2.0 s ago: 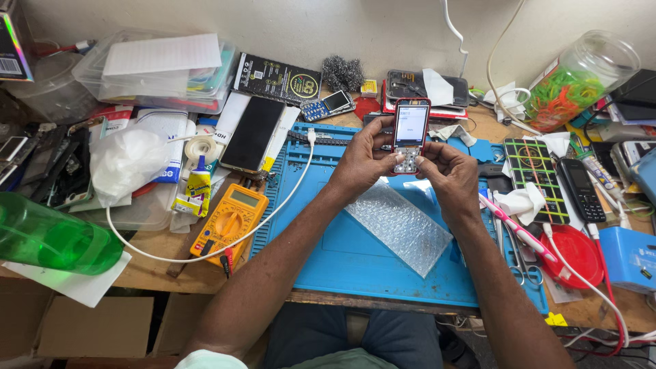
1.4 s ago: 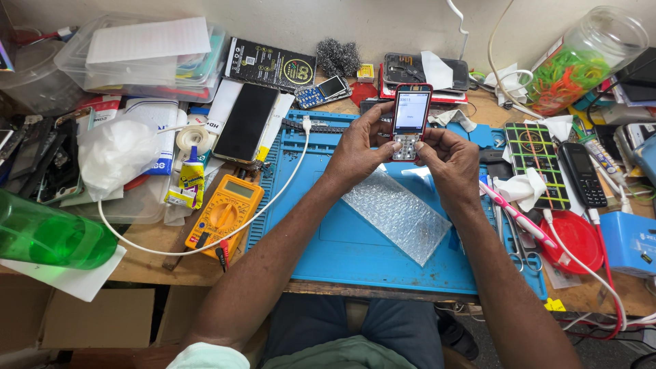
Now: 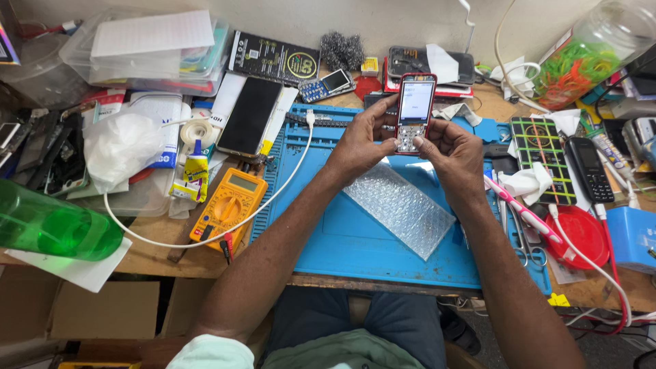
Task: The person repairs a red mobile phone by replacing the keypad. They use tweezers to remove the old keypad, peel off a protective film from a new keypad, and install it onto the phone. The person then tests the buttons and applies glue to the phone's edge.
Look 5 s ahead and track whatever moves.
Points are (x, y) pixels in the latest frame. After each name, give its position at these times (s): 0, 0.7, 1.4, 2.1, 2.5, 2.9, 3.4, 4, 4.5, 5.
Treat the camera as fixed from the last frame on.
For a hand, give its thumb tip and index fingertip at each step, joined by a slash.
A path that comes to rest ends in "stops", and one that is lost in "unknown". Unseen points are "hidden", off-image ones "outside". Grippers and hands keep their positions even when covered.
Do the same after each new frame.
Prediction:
left hand: (399, 144)/(400, 94) (398, 142)/(397, 94) (401, 140)/(397, 94) (404, 139)/(399, 96) (404, 140)/(401, 97) (405, 140)/(402, 96) (408, 140)/(404, 112) (409, 141)/(406, 113) (410, 143)/(408, 115) (393, 126)/(398, 106)

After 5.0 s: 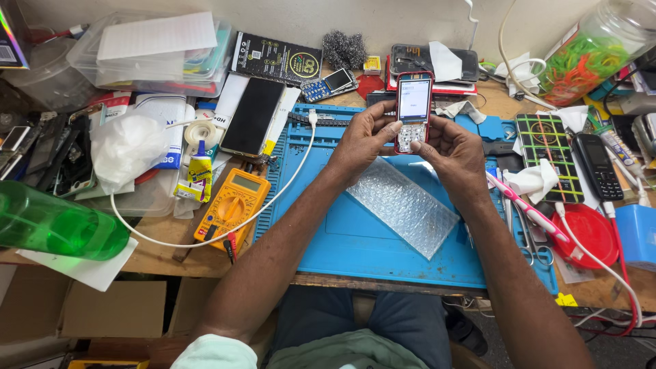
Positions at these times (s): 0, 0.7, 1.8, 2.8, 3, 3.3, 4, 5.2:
red mobile phone: (413, 112) (401, 101) (407, 105) (406, 114) (409, 110) (401, 120) (413, 122) (410, 124)
white keypad dome sheet: (411, 137) (406, 126) (413, 130) (415, 164) stops
broad silver tweezers: hidden hidden hidden hidden hidden (492, 232) (543, 199) (473, 218)
left hand: (398, 125)/(403, 104) (391, 115)/(391, 98) (402, 123)/(399, 103) (406, 138)/(398, 100) (408, 136)/(399, 101) (402, 134)/(392, 102) (411, 145)/(405, 113) (412, 150)/(405, 113)
right hand: (413, 147)/(419, 118) (405, 145)/(419, 123) (412, 143)/(418, 131) (438, 143)/(439, 129) (430, 139)/(431, 122) (574, 117)/(575, 106) (543, 203)/(539, 185) (506, 227)/(512, 203)

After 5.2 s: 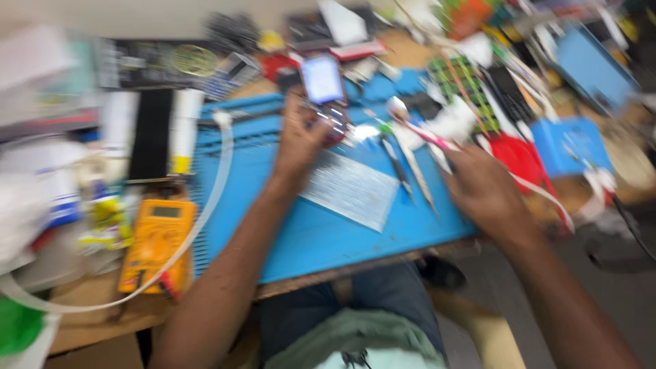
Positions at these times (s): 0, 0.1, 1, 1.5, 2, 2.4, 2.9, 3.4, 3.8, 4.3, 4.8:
red mobile phone: (325, 97) (324, 100) (300, 90) (298, 87) (299, 90) (299, 90) (295, 99) (288, 93) (285, 93) (315, 158) (314, 175)
white keypad dome sheet: (341, 140) (341, 140) (341, 140) (341, 140) (341, 140) (341, 140) (341, 140) (341, 140) (339, 139) (355, 107) (338, 121)
slim metal tweezers: hidden hidden (368, 88) (368, 111) (369, 114) (371, 110) (414, 92) (410, 119) (407, 142) (403, 170) (403, 170)
left hand: (334, 125)/(317, 87) (334, 123)/(316, 86) (316, 112)/(299, 80) (316, 112)/(300, 80) (317, 115)/(301, 84) (316, 112)/(300, 80) (300, 108)/(289, 84) (285, 97)/(287, 81) (284, 97)/(286, 84) (318, 146)/(323, 149) (329, 119)/(327, 134)
right hand: (444, 177)/(442, 152) (448, 190)/(454, 165) (346, 99)/(348, 85) (344, 118)/(345, 106) (346, 118)/(347, 110) (346, 117)/(345, 106) (402, 114)/(407, 82) (363, 143)/(362, 127) (346, 142)/(351, 127) (372, 110)/(374, 110) (356, 124)/(352, 122)

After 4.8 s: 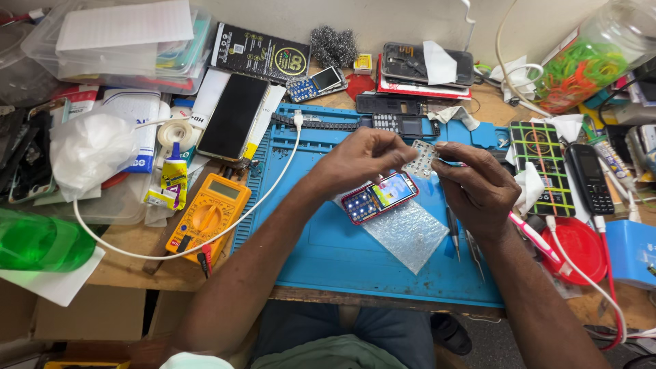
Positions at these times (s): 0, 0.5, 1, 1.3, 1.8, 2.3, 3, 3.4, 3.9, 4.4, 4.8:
red mobile phone: (379, 197) (379, 197) (379, 197) (379, 197) (379, 197) (379, 197) (379, 197) (379, 197) (381, 195) (393, 216) (393, 216)
white keypad dome sheet: (422, 158) (414, 148) (420, 150) (415, 151) (417, 155) (414, 162) (411, 178) (406, 174) (450, 137) (466, 135) (436, 147)
left hand: (411, 152)/(401, 165) (410, 151)/(397, 162) (398, 138)/(391, 148) (406, 147)/(401, 155) (410, 151)/(402, 161) (409, 149)/(406, 157) (412, 169)/(409, 164) (409, 158)/(404, 163) (364, 203)/(359, 165) (352, 230)/(352, 202) (442, 147)/(437, 130)
right hand: (436, 165)/(435, 162) (417, 159)/(413, 164) (426, 157)/(421, 163) (428, 155)/(418, 163) (436, 148)/(425, 164) (424, 156)/(419, 160) (422, 159)/(423, 167) (418, 158)/(421, 163) (451, 140)/(457, 136) (462, 136)/(482, 110) (441, 141)/(446, 137)

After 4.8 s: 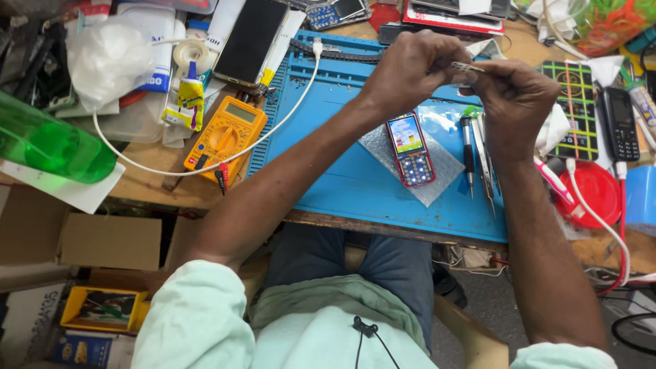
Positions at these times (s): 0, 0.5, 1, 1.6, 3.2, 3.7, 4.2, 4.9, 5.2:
white keypad dome sheet: (465, 71) (456, 80) (454, 81) (449, 89) (458, 116) (425, 178) (421, 185) stops
left hand: (470, 77)/(467, 58) (452, 80)/(434, 81) (445, 85)/(439, 85) (446, 80)/(447, 76) (415, 38)/(402, 49) (388, 188)/(392, 171) (378, 210)/(396, 189) (391, 227)/(409, 194) (391, 229)/(409, 195)
right hand: (470, 71)/(475, 67) (462, 79)/(467, 84) (463, 82)/(470, 86) (452, 90)/(461, 80) (468, 118)/(472, 115) (440, 170)/(444, 174) (431, 174)/(437, 176) (426, 174)/(430, 174) (424, 176)/(428, 172)

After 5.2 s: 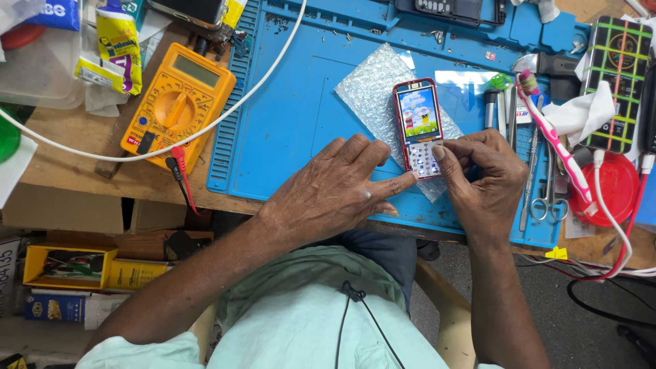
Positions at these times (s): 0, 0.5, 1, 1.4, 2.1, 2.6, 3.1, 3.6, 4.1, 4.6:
right hand: (436, 149)/(442, 144) (433, 150)/(443, 146) (433, 150)/(442, 146) (431, 150)/(440, 146) (470, 145)/(469, 136) (465, 167)/(462, 153) (438, 175)/(444, 150) (423, 178)/(435, 147) (515, 171)/(529, 150) (521, 157)/(532, 127)

